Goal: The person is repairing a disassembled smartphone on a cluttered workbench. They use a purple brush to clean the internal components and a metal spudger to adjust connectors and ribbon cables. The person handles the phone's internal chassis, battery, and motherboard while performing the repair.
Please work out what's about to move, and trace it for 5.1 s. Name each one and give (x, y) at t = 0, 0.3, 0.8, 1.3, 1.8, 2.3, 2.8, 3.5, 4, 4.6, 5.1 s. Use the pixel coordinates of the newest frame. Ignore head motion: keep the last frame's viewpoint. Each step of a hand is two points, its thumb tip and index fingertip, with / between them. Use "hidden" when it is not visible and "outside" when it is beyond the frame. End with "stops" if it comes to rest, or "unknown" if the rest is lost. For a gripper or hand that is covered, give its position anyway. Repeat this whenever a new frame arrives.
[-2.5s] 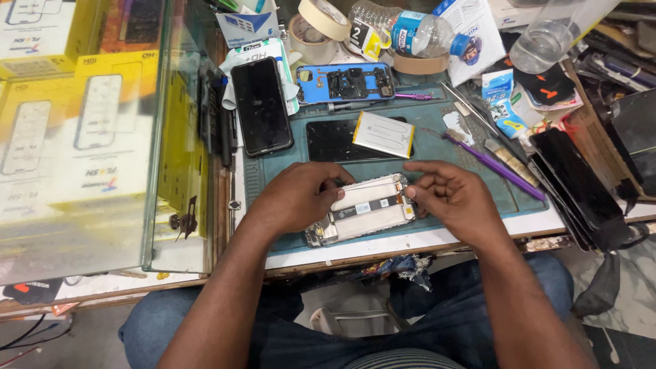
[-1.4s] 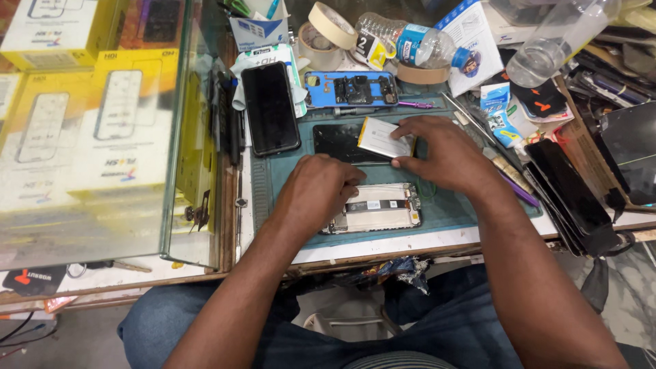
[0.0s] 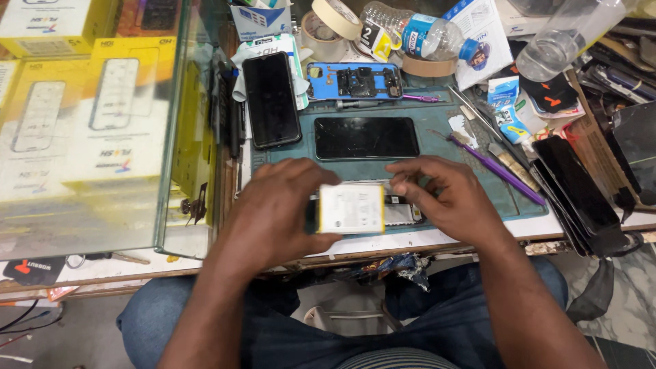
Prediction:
white phone battery with yellow edges: (352, 208) (342, 227) (377, 204) (382, 198) (377, 203) (362, 213) (364, 215) (380, 203) stops
opened smartphone chassis with exposed circuitry: (395, 209) (374, 203) (370, 204) (372, 200) (369, 204) (353, 206) (350, 206) (369, 201) (370, 203) stops
left hand: (333, 241)/(334, 182) (324, 254)/(320, 197) (362, 233)/(353, 184) (362, 230)/(355, 175) (354, 226)/(350, 188) (340, 237)/(337, 183) (327, 221)/(323, 187) (330, 211)/(323, 178) (342, 228)/(339, 183) (342, 235)/(342, 173) (340, 240)/(340, 182)
right hand: (400, 188)/(394, 173) (386, 212)/(381, 189) (424, 206)/(421, 175) (424, 204)/(423, 171) (392, 225)/(385, 201) (368, 219)/(352, 207) (370, 215)/(352, 208) (394, 204)/(380, 185) (421, 200)/(416, 187) (420, 202)/(416, 187) (423, 197)/(411, 177)

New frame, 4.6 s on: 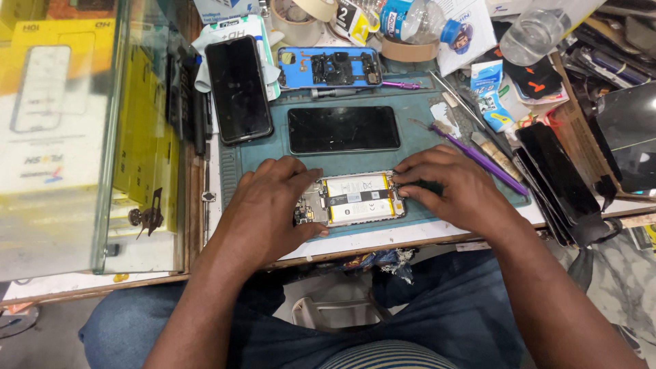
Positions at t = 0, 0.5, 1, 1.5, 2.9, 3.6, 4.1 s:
left hand: (321, 234)/(320, 168) (319, 240)/(319, 177) (320, 239)/(321, 177) (323, 234)/(325, 136) (339, 184)/(335, 169) stops
right hand: (404, 197)/(400, 181) (407, 191)/(394, 171) (405, 190)/(397, 175) (373, 188)/(365, 170) (418, 189)/(413, 171) (401, 181)/(403, 171) (381, 187)/(392, 176)

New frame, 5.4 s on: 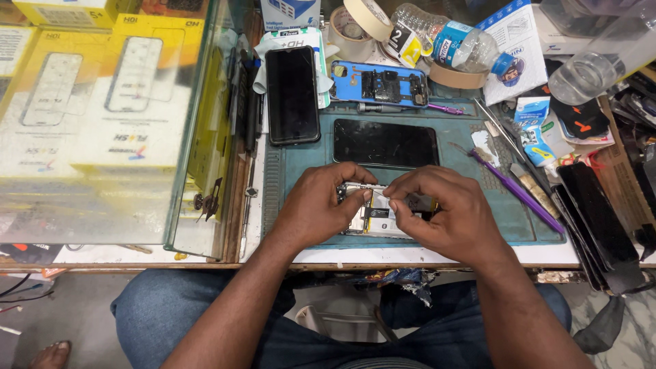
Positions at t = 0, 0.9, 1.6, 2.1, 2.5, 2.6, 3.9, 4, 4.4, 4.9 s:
white phone battery with yellow edges: (385, 215) (381, 222) (386, 223) (401, 219) stops
opened smartphone chassis with exposed circuitry: (381, 210) (373, 213) (376, 215) (383, 215) (386, 215) (386, 214) (395, 214) (395, 213) (396, 217) (388, 212)
left hand: (369, 195)/(370, 183) (361, 183)/(367, 181) (364, 186)/(370, 179) (365, 188)/(362, 168) (364, 192)/(364, 176) (367, 189)/(367, 174) (402, 191)/(402, 170) (407, 190)/(406, 173) (426, 191)/(413, 190) (441, 193)/(420, 191)
right hand: (393, 206)/(401, 197) (376, 195)/(378, 188) (379, 192)/(383, 185) (392, 200)/(394, 190) (421, 199)/(421, 189) (431, 200)/(430, 189) (433, 211)/(438, 190) (433, 211)/(438, 189) (433, 212)/(441, 185) (454, 195)/(444, 176)

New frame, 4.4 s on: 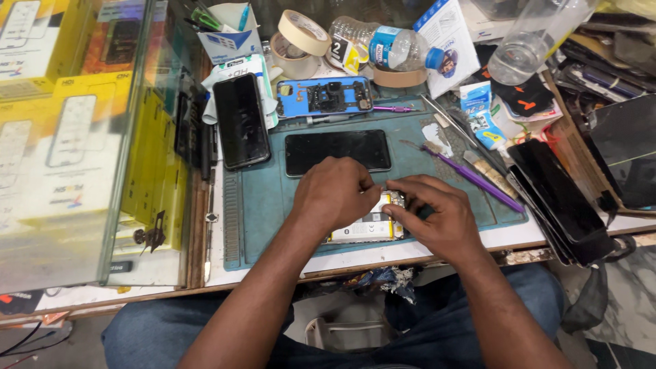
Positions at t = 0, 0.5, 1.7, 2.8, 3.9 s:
left hand: (377, 192)/(367, 193) (392, 192)/(375, 192) (390, 193)/(374, 191) (385, 191)/(370, 194) (378, 193)/(361, 193)
right hand: (387, 211)/(390, 184) (409, 192)/(396, 174) (404, 196)/(401, 185) (411, 182)/(407, 184) (394, 207)/(399, 201)

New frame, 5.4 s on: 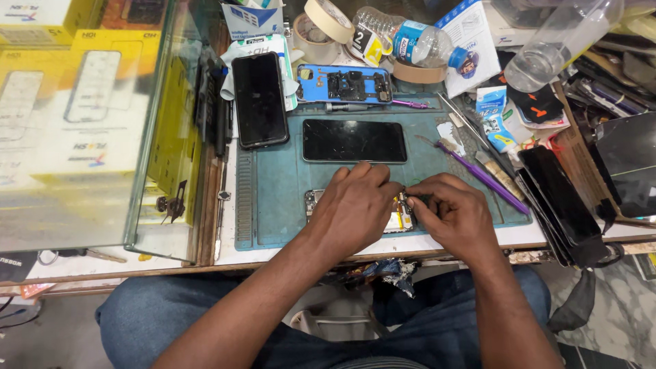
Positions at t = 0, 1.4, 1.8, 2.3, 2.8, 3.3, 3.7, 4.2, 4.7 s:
right hand: (412, 202)/(412, 191) (408, 202)/(406, 191) (409, 202)/(407, 192) (415, 211)/(411, 199) (415, 205)/(409, 192) (414, 204)/(406, 191) (416, 210)/(408, 193) (421, 210)/(410, 193) (450, 172)/(463, 183)

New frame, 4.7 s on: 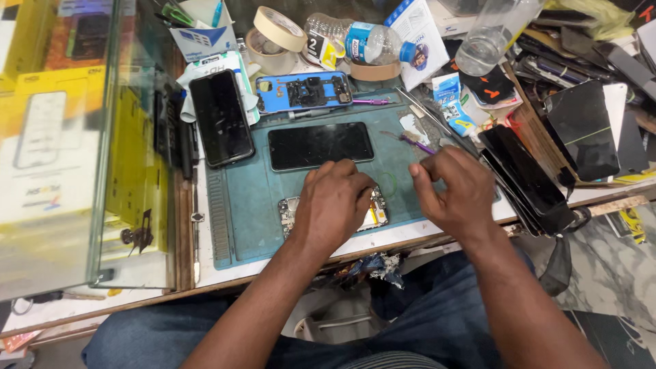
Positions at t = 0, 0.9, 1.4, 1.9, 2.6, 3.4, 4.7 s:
purple toothbrush: (430, 153) (449, 159) (480, 140) (459, 160) (448, 180) (459, 163) (428, 166)
right hand: (414, 164)/(427, 174) (458, 180)/(462, 161) (465, 163)/(461, 154) (410, 175)/(426, 159) (397, 191)/(403, 182) (411, 175)/(412, 168) (472, 136)/(474, 121)

